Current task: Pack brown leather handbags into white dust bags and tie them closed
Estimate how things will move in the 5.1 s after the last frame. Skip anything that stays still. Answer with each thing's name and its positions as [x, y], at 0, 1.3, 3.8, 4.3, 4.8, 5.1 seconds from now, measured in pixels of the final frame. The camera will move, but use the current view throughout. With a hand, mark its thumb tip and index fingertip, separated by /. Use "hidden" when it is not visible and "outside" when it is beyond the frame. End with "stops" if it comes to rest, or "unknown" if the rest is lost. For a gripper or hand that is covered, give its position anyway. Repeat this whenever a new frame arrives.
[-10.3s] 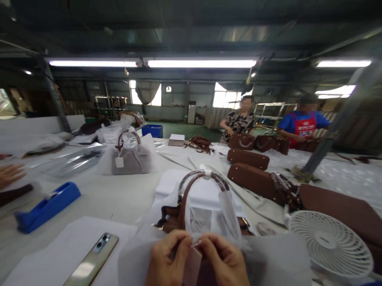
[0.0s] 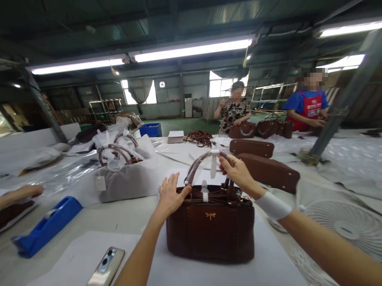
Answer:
brown leather handbag with gold dragonfly: [210, 222] [222, 217] [204, 186] stops
white dust cover sheet: [209, 266] [209, 266] [209, 266] [209, 266] [198, 183] [187, 179]
left hand: [188, 185]/[178, 173] [193, 190]/[191, 196] unknown
right hand: [218, 158]/[219, 166] [275, 228]/[273, 220] unknown

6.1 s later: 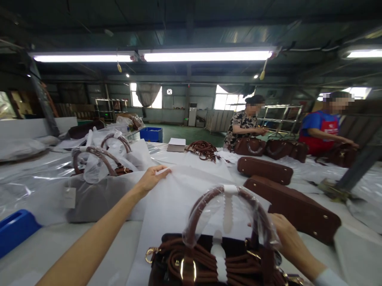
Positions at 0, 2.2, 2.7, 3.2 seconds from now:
brown leather handbag with gold dragonfly: [215, 258] outside outside outside
white dust cover sheet: [188, 207] [257, 243] outside outside
left hand: [172, 171]/[172, 173] [233, 229]/[236, 228] outside outside

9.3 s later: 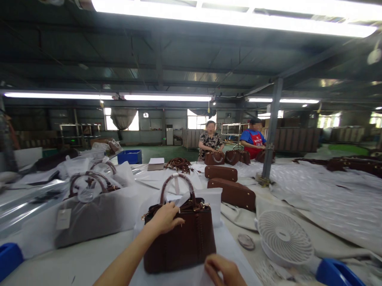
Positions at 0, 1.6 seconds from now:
brown leather handbag with gold dragonfly: [179, 234] [176, 221]
white dust cover sheet: [194, 266] [187, 226]
left hand: [185, 218]/[180, 214] [179, 213]/[176, 208]
right hand: [207, 259]/[206, 269] [188, 202]/[192, 188]

